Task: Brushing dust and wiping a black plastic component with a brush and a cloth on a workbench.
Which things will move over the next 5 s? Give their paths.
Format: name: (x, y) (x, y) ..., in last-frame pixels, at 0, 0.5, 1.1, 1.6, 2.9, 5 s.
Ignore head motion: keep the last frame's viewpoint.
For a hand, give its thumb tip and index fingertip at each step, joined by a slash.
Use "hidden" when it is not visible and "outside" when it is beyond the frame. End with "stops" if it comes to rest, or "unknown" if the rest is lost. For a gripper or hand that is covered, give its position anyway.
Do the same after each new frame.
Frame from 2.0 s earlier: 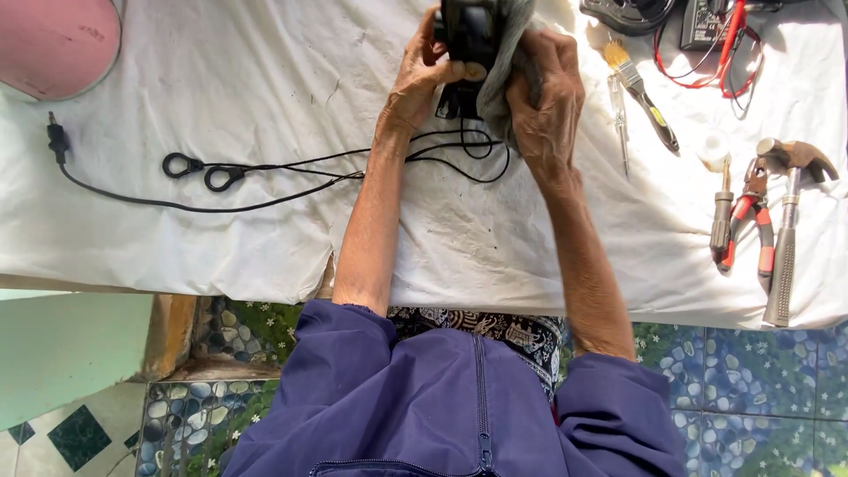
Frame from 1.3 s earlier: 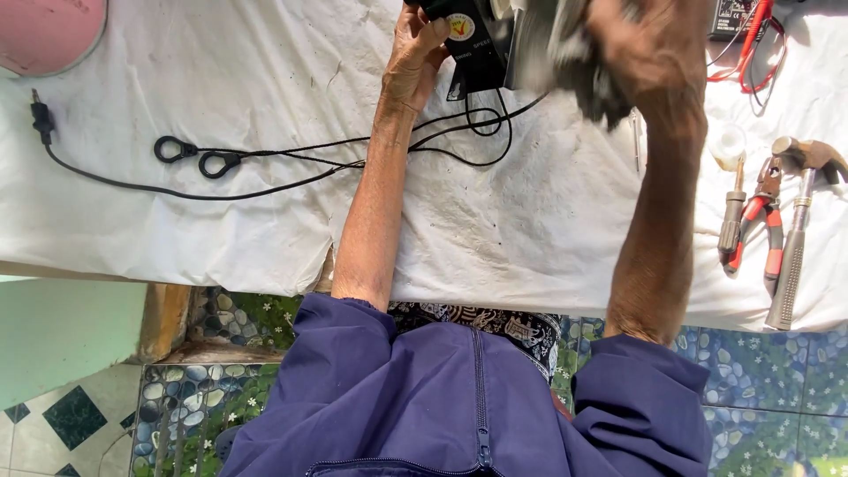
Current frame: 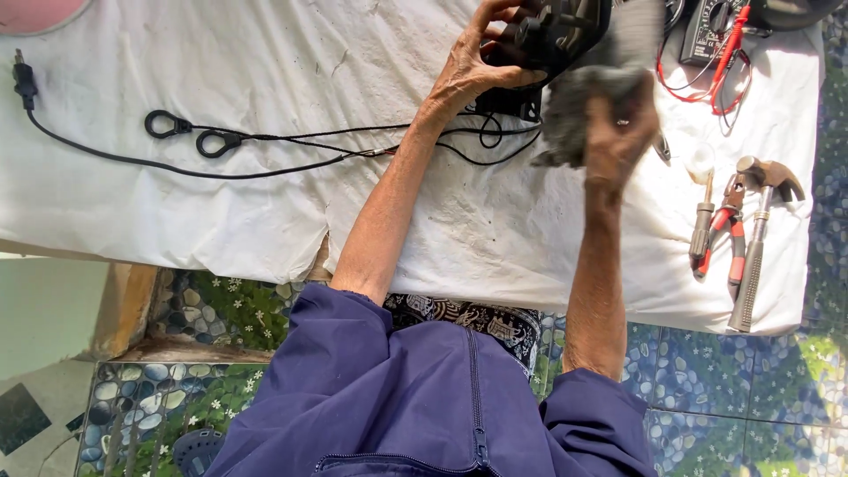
black plastic fan base with cords: (546, 46) (540, 42) (545, 47) (540, 56) (529, 73) (529, 73)
gray cloth: (594, 95) (672, 13) (650, 56) (596, 81) (599, 90) (381, 236)
left hand: (533, 82)/(523, 2) (535, 89)/(524, 4) (535, 89)/(525, 6) (524, 72)/outside (572, 129)/(575, 103) (543, 58)/(543, 71)
right hand: (592, 84)/(613, 65) outside (686, 23)/outside (606, 86)/(625, 68) (619, 102)/(618, 79) (548, 112)/(546, 125)

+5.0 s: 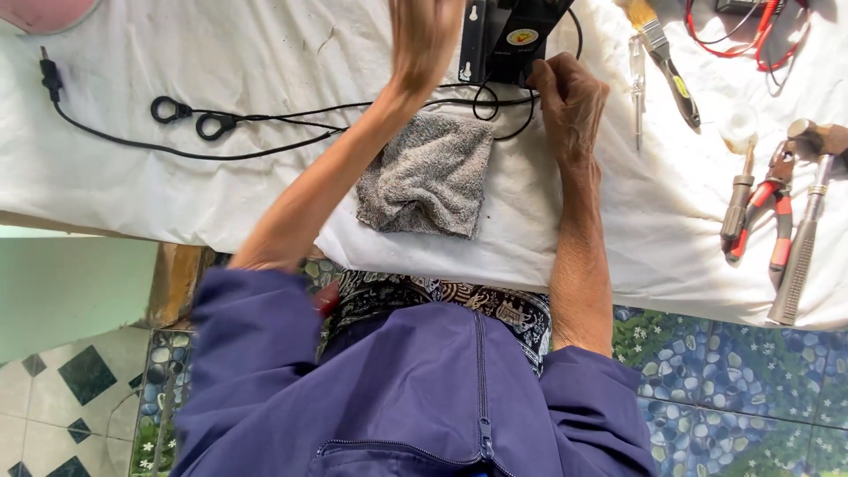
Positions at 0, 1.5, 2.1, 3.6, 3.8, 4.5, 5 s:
black plastic fan base with cords: (514, 33) (513, 24) (560, 30) (593, 38) (592, 40) (576, 40) (558, 47)
left hand: (477, 5)/(482, 21) (510, 59)/outside (540, 70)/outside (502, 21)/outside (496, 18)/outside (479, 9)/outside (485, 34)/outside
right hand: (532, 70)/(533, 84) (550, 47)/(547, 55) (525, 60)/(596, 18) (623, 56)/(620, 27) (608, 58)/(635, 20) (596, 60)/(652, 22) (588, 57)/(612, 15)

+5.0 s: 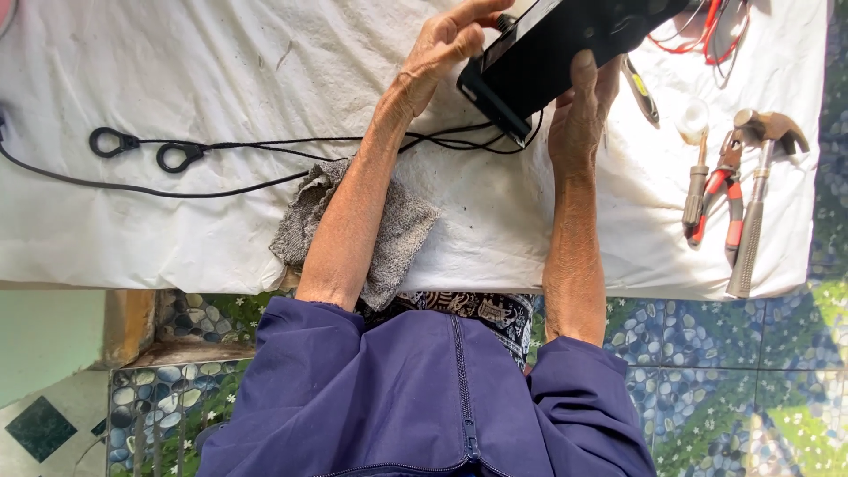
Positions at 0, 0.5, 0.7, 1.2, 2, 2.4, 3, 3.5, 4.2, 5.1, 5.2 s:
black plastic fan base with cords: (550, 56) (526, 45) (522, 45) (528, 41) (524, 42) (519, 46) (521, 48) (520, 45) (522, 47) (481, 36) (478, 35)
black-handled paintbrush: (637, 85) (637, 85) (637, 85) (653, 37) (525, 82) (584, 102) (687, 11) (677, 4) (635, 50) (576, 73) (586, 96)
left hand: (479, 47)/(506, 7) (506, 54)/outside (512, 41)/outside (505, 37)/outside (498, 30)/(500, 9) (500, 28)/(491, 35) (504, 43)/(501, 3) (502, 42)/(500, 3) (501, 42)/(498, 6) (444, 7)/(467, 20) (436, 10)/(460, 0)
right hand: (581, 66)/(601, 22) (595, 23)/outside (621, 75)/(631, 69) (629, 57)/(643, 50) (567, 106)/(570, 96) (634, 123)/(642, 112) (684, 36)/(700, 18) (693, 39)/(697, 10) (693, 93)/(696, 68) (603, 105)/(606, 81) (615, 113)/(618, 93)

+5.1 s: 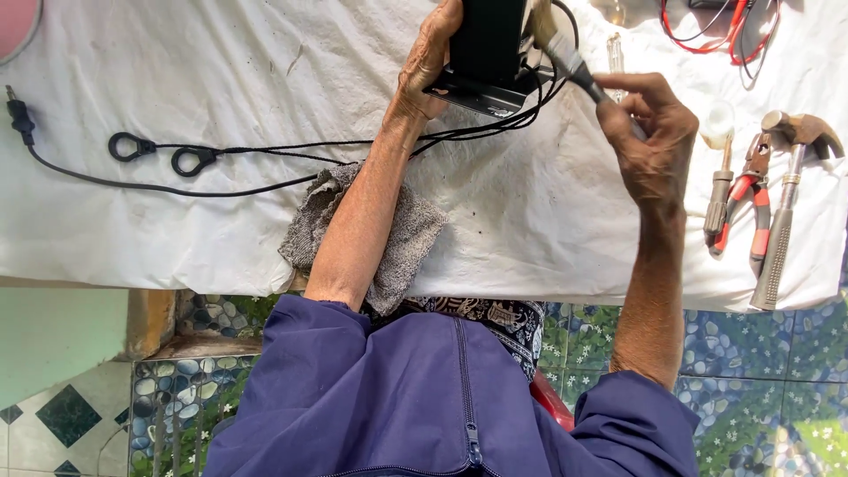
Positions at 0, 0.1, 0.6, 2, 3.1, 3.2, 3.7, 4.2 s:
black plastic fan base with cords: (490, 40) (487, 38) (485, 45) (509, 40) (512, 44) (510, 45) (510, 40) (488, 34)
black-handled paintbrush: (583, 77) (596, 99) (626, 80) outside outside outside outside outside
left hand: (454, 11)/(477, 24) (446, 15)/(470, 4) (443, 26)/(468, 4) (467, 38)/(494, 29) (470, 43)/(495, 11) (465, 41)/(494, 15) (464, 38)/(490, 4) (437, 33)/(466, 14)
right hand: (613, 107)/(617, 84) (626, 116)/(628, 95) (660, 98)/(690, 52) outside outside outside outside outside

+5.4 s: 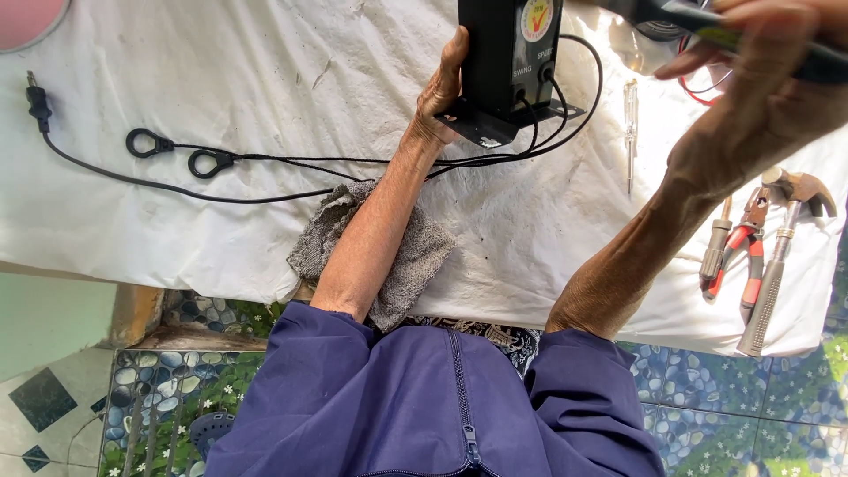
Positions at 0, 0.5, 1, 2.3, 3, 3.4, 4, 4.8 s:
black plastic fan base with cords: (509, 58) (522, 63) (558, 70) (566, 65) (567, 72) (569, 71) (572, 73) (562, 73)
black-handled paintbrush: (682, 19) (683, 17) (743, 20) (675, 8) (712, 10) (713, 13) (703, 20) (688, 25)
left hand: (455, 40)/(484, 30) (462, 59)/(490, 39) (527, 68)/(534, 43) (537, 76)/(538, 45) stops
right hand: (773, 36)/(742, 14) (800, 41)/(752, 20) (809, 31)/(757, 22) outside (774, 11)/outside (747, 12)/outside (734, 29)/(735, 6) (773, 23)/(744, 14)

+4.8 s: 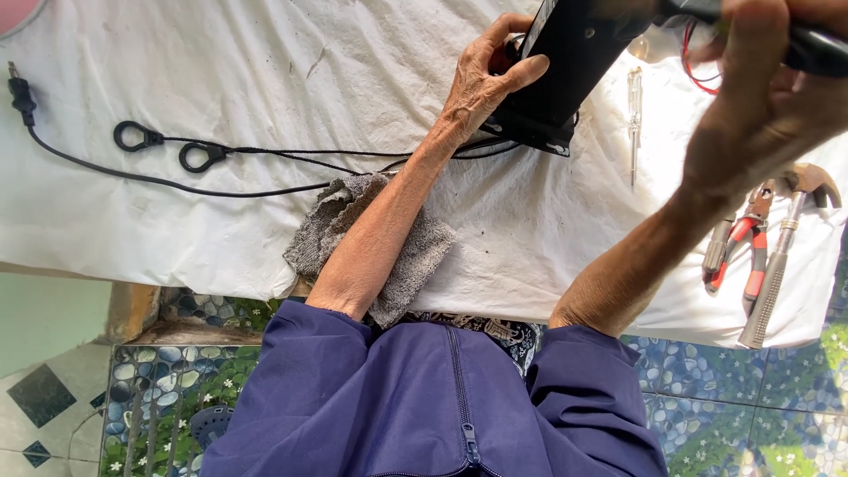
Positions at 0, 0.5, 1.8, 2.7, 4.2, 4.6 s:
black plastic fan base with cords: (567, 64) (561, 61) (564, 68) (529, 57) stops
black-handled paintbrush: (702, 13) (707, 16) (684, 8) (710, 87) (663, 34) (614, 56)
left hand: (542, 69)/(542, 34) (536, 63)/(537, 30) (551, 90)/(550, 15) (492, 39)/(520, 15) (485, 35)/(520, 27) (487, 35)/(519, 18)
right hand: (793, 12)/(761, 2) (801, 5)/outside outside/(660, 5) (760, 119)/(724, 60) (760, 35)/(700, 23) (648, 41)/(623, 46)

